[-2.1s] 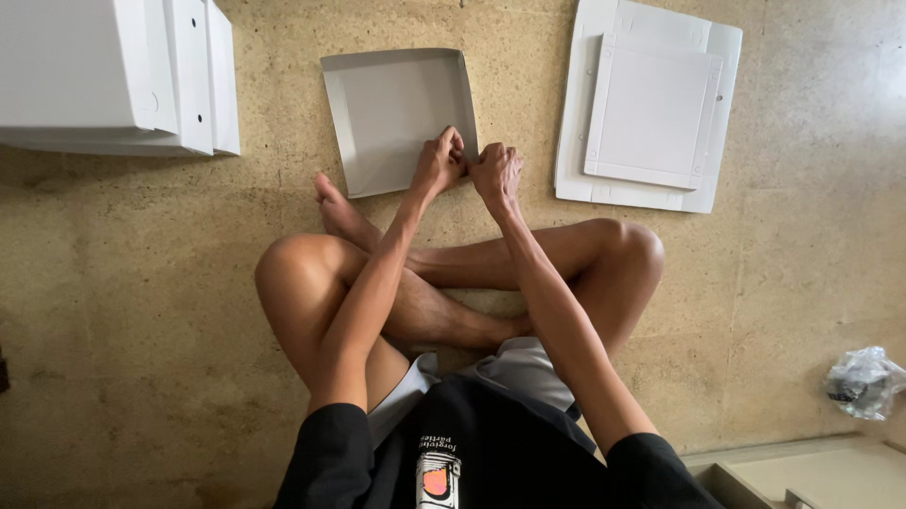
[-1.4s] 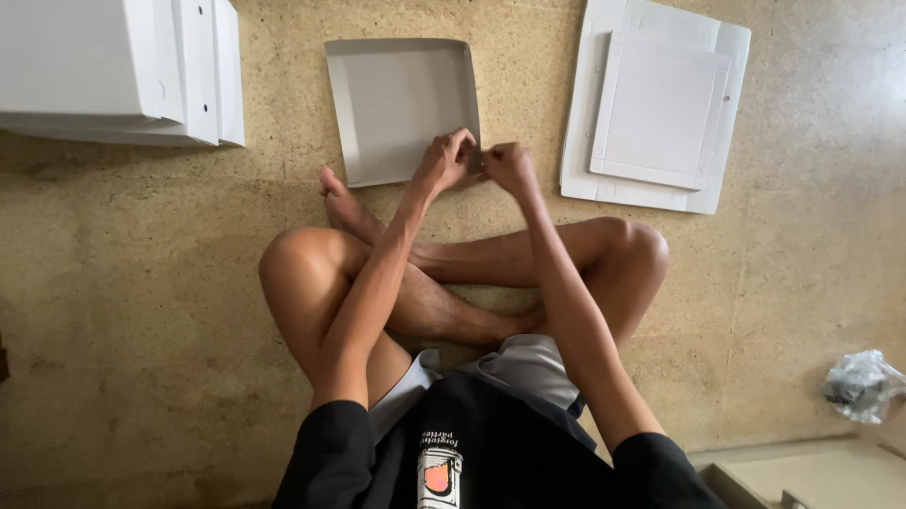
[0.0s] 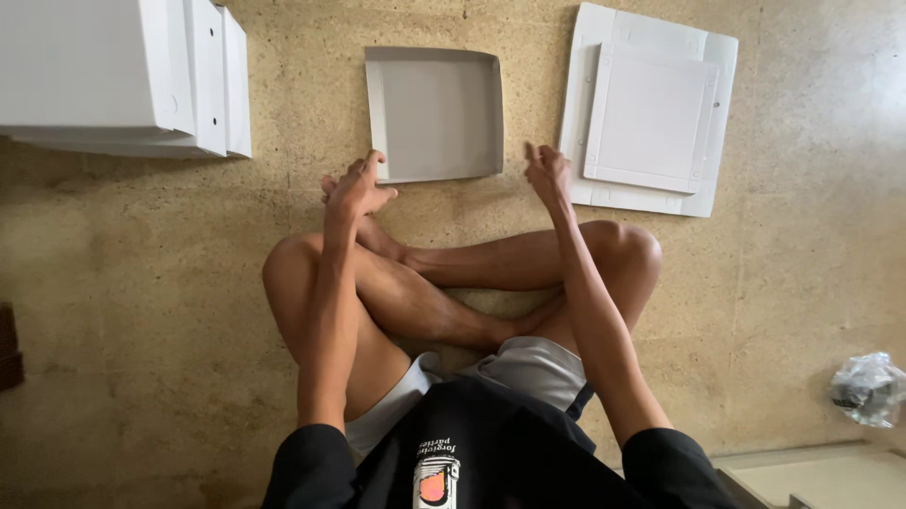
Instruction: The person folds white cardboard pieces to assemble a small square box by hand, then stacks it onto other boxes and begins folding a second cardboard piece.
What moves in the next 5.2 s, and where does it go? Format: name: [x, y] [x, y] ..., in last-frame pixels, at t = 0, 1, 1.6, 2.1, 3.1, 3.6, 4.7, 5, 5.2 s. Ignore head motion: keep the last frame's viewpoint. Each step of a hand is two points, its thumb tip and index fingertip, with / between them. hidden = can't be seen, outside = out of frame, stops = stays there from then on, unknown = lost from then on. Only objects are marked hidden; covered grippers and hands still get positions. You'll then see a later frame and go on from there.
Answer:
square white cardboard box tray: [435, 115] [445, 113] [455, 116] [456, 116] [461, 115] [468, 110] stops
left hand: [391, 193]/[381, 164] [407, 175]/[409, 166] [403, 179]/[405, 166] [410, 186]/[409, 168] [411, 177]/[390, 151] [415, 176]/[399, 147] [417, 175]/[399, 149] [419, 173]/[398, 152] [427, 173]/[401, 152]
right hand: [523, 144]/[523, 160] [415, 198]/[415, 192] [412, 197]/[417, 193] [415, 194]/[421, 191] [419, 178]/[423, 181] [419, 166]/[420, 170] [427, 173]/[425, 174] stops

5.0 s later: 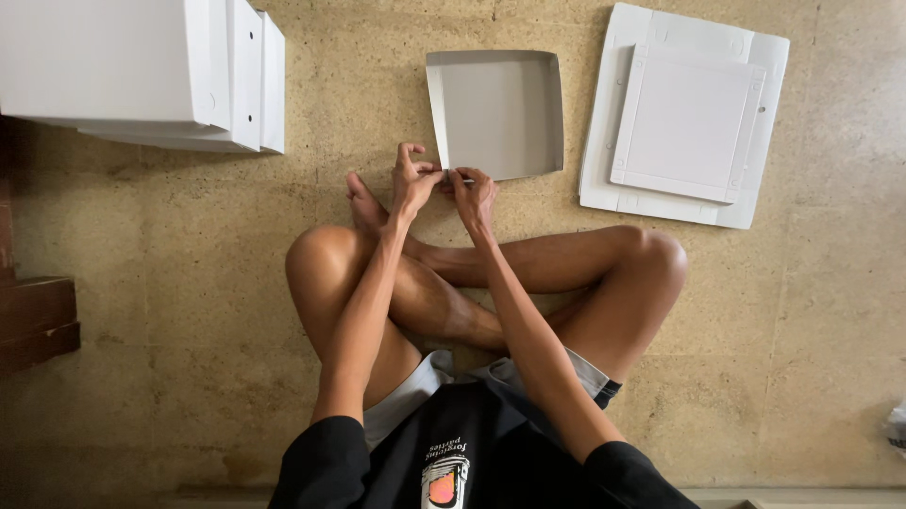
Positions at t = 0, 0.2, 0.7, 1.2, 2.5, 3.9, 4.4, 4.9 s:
square white cardboard box tray: [495, 116] [496, 116] [501, 110] [492, 93] [487, 109] [484, 96] stops
left hand: [441, 173]/[422, 151] [449, 173]/[425, 152] [446, 170]/[425, 145] [447, 163]/[430, 134] [418, 151]/[428, 147] [424, 135]/[420, 130] [451, 147]/[457, 142] [475, 176]/[475, 177]
right hand: [448, 172]/[448, 173] [448, 171]/[446, 170] [456, 165]/[455, 163] [461, 155]/[454, 157] [485, 197]/[485, 192] [487, 172]/[492, 171] [480, 195]/[479, 175] [484, 180]/[484, 177]

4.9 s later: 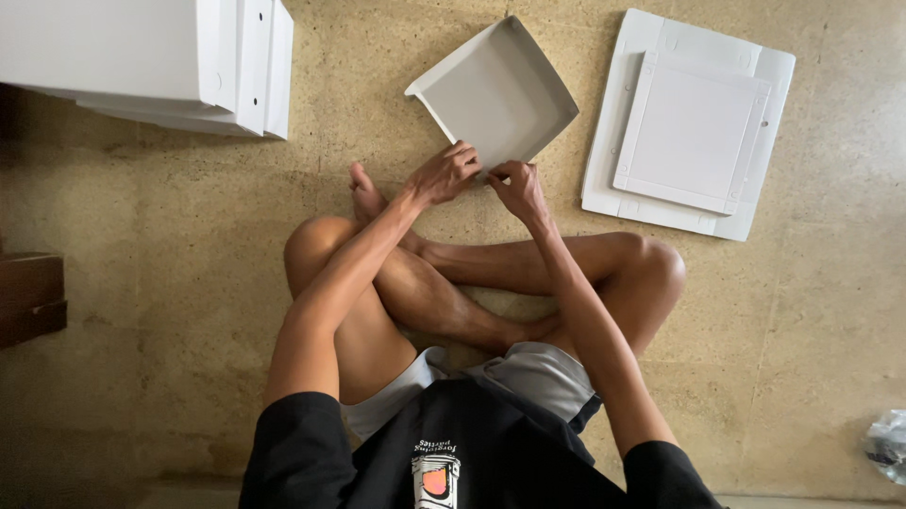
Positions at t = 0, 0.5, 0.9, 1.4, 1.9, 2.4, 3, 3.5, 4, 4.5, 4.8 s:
square white cardboard box tray: [495, 96] [496, 96] [496, 97] [497, 96] [502, 83] [510, 76] [505, 78] [507, 79] [510, 82] [510, 101] [506, 101]
left hand: [477, 174]/[476, 175] [476, 176]/[466, 168] [485, 181]/[461, 159] [465, 173]/[447, 162] [455, 154]/[435, 153] [457, 147]/[432, 148] [457, 150]/[432, 151] [457, 152]/[434, 152] [458, 157]/[441, 151] [472, 169]/[458, 158] [470, 167]/[453, 153]
right hand: [486, 178]/[485, 176] [486, 177]/[485, 175] [483, 175]/[483, 174] [470, 178]/[475, 169] [471, 160]/[466, 155] [468, 153]/[466, 147] [468, 154]/[465, 148] [467, 156]/[466, 149] [467, 159]/[466, 152] stops

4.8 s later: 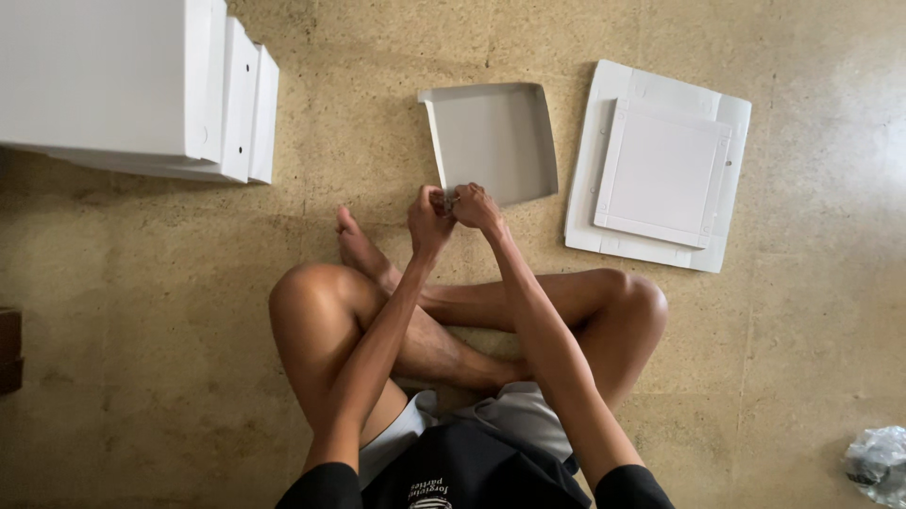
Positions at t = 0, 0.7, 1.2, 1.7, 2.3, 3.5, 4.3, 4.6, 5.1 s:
square white cardboard box tray: [491, 146] [501, 150] [502, 150] [512, 160] [489, 175] [483, 193] stops
left hand: [458, 210]/[442, 196] [455, 205]/[450, 200] [455, 204]/[449, 199] [446, 205]/[444, 207] [425, 212]/[419, 188] [444, 137]/[436, 116] [432, 144]/[434, 143] stops
right hand: [457, 202]/[454, 199] [460, 201]/[455, 198] [452, 197]/[449, 197] [455, 205]/[450, 200] [447, 213]/[435, 201] [439, 134]/[427, 114] [429, 127]/[432, 127] stops

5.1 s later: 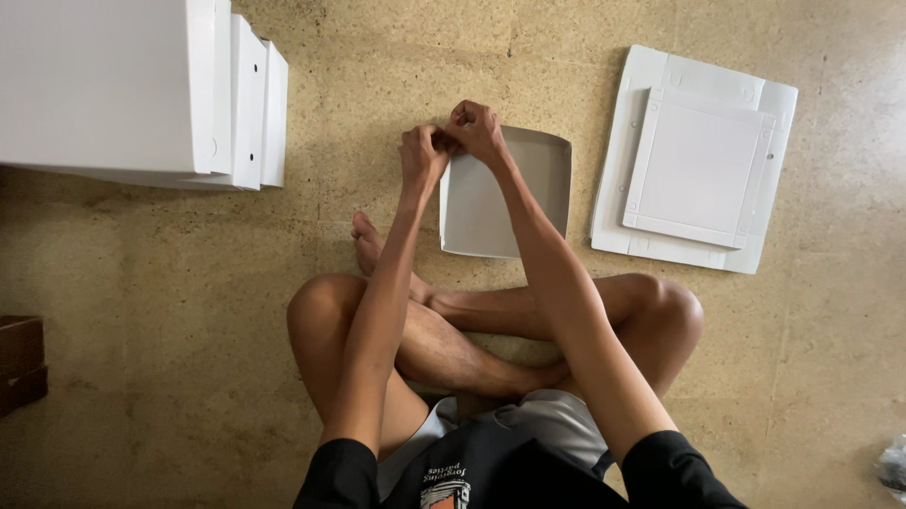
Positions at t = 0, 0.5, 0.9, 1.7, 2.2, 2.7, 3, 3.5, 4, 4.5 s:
left hand: [443, 139]/[446, 144] [451, 142]/[453, 145] [451, 147]/[448, 147] [446, 150]/[451, 153] [445, 148]/[449, 149] [451, 152]/[452, 153] [449, 154]/[450, 155] [452, 155]/[452, 156] stops
right hand: [446, 128]/[451, 123] [456, 145]/[461, 143] [451, 151]/[453, 151] [453, 158]/[452, 151] [452, 156]/[451, 153] [454, 156]/[454, 152] stops

